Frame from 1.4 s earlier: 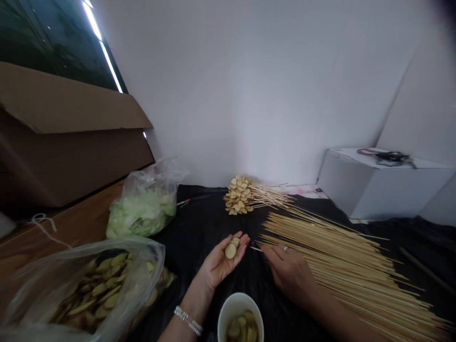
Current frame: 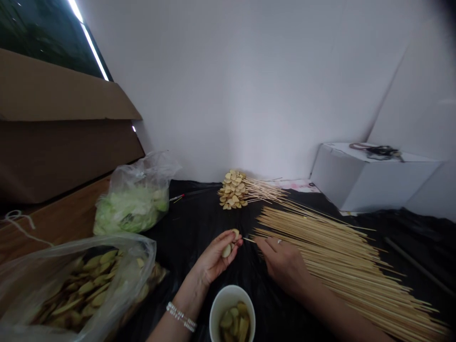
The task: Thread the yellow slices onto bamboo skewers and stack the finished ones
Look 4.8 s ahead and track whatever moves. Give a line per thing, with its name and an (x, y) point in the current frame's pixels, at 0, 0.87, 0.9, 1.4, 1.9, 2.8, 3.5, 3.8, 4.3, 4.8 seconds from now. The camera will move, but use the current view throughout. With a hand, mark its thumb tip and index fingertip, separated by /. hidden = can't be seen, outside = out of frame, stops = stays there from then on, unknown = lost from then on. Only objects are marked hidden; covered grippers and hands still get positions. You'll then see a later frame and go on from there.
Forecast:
left hand: (235, 235)/(234, 231) (237, 237)/(235, 231) (237, 237)/(236, 232) (240, 238)/(238, 231) (242, 238)/(240, 232) (242, 237)/(238, 236) (244, 239)/(240, 236) (244, 240)/(239, 237) (246, 243)/(240, 240) (246, 240)/(244, 240)
right hand: (267, 249)/(255, 240) (267, 248)/(256, 239) (267, 248)/(255, 239) (266, 249)/(255, 241) (267, 249)/(256, 242) (269, 250)/(257, 241) (267, 251)/(256, 243) (266, 253)/(256, 245) (265, 257)/(255, 251) (262, 251)/(257, 255)

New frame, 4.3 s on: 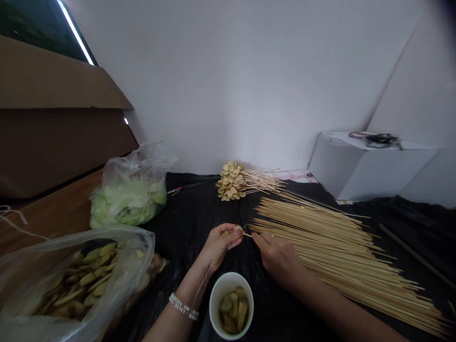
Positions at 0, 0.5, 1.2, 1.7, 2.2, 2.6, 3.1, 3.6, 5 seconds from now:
right hand: (262, 245)/(252, 240) (260, 240)/(255, 244) (262, 239)/(258, 245) (261, 239)/(259, 246) (262, 240)/(260, 246) (261, 241)/(259, 248) (257, 238)/(256, 244) (260, 239)/(260, 247) (259, 241)/(258, 248)

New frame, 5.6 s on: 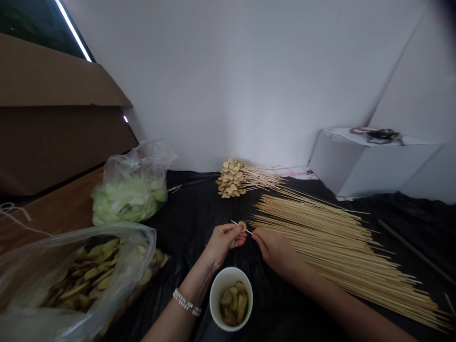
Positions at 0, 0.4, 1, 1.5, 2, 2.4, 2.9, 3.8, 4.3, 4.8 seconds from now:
bamboo skewer: (249, 232) (251, 234) (245, 220) (243, 223) (242, 223) (242, 223) (242, 224) (242, 226) stops
angular yellow slice: hidden hidden (228, 227) (228, 223) (224, 224) (223, 223) (222, 219) (225, 219) stops
left hand: (245, 226)/(245, 230) (249, 229)/(248, 233) (229, 220)/(233, 214) (227, 223)/(228, 212) (225, 232)/(226, 212) (229, 227)/(227, 215) (225, 218)/(224, 215) (222, 217)/(225, 215) (225, 216)/(225, 216) (229, 217)/(228, 218)

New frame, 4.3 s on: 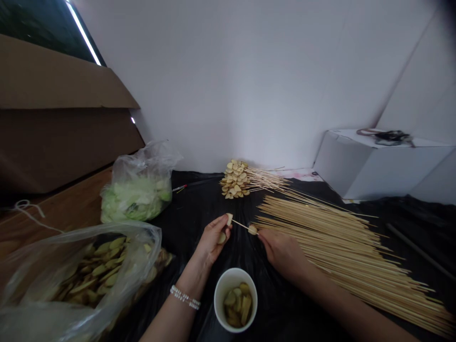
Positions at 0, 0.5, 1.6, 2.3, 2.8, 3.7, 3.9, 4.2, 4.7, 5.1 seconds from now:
bamboo skewer: (247, 227) (247, 229) (248, 230) (252, 232) (255, 233) stops
angular yellow slice: (229, 219) (231, 220) (235, 222) (228, 219) (232, 220) (236, 222) (237, 224) (241, 225) (242, 228) (243, 228)
round yellow slice: (222, 237) hidden hidden hidden hidden hidden hidden hidden hidden (233, 245)
left hand: (229, 216)/(229, 217) (233, 218)/(232, 218) (238, 219)/(238, 221) (231, 215)/(231, 217) (234, 217)/(234, 218) (238, 219)/(239, 221) (240, 220)/(240, 223) (243, 222)/(244, 226) stops

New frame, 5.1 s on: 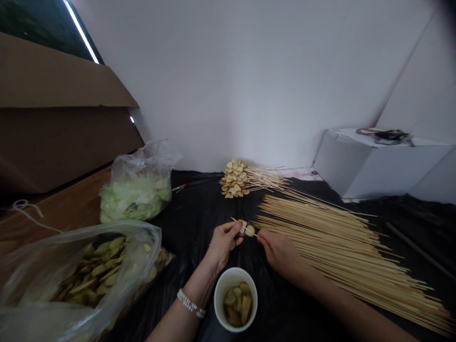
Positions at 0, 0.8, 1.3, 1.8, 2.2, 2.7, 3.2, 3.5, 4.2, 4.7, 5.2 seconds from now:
round yellow slice: (233, 244) (220, 234) (220, 226) (222, 228) (225, 223) (228, 219) (223, 216) stops
left hand: (245, 223)/(246, 227) (224, 215)/(227, 211) (226, 228)/(223, 208) (226, 235)/(226, 212) (229, 217)/(231, 213) (230, 219)/(230, 214) (223, 216)/(224, 214) (224, 215)/(225, 214) (228, 216)/(230, 215) (229, 218)/(230, 215) (226, 215)/(227, 212)

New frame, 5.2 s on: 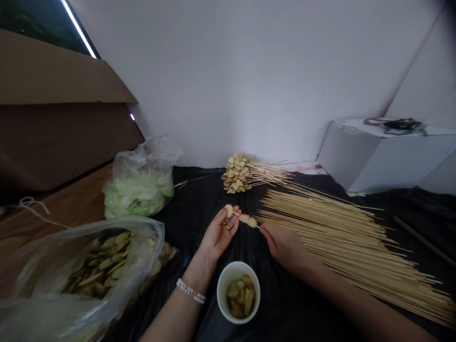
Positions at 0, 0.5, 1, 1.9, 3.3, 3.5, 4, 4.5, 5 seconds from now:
left hand: (228, 210)/(229, 207) (227, 210)/(228, 207) (227, 210)/(228, 208) (230, 211)/(231, 210) (234, 211)/(234, 215) stops

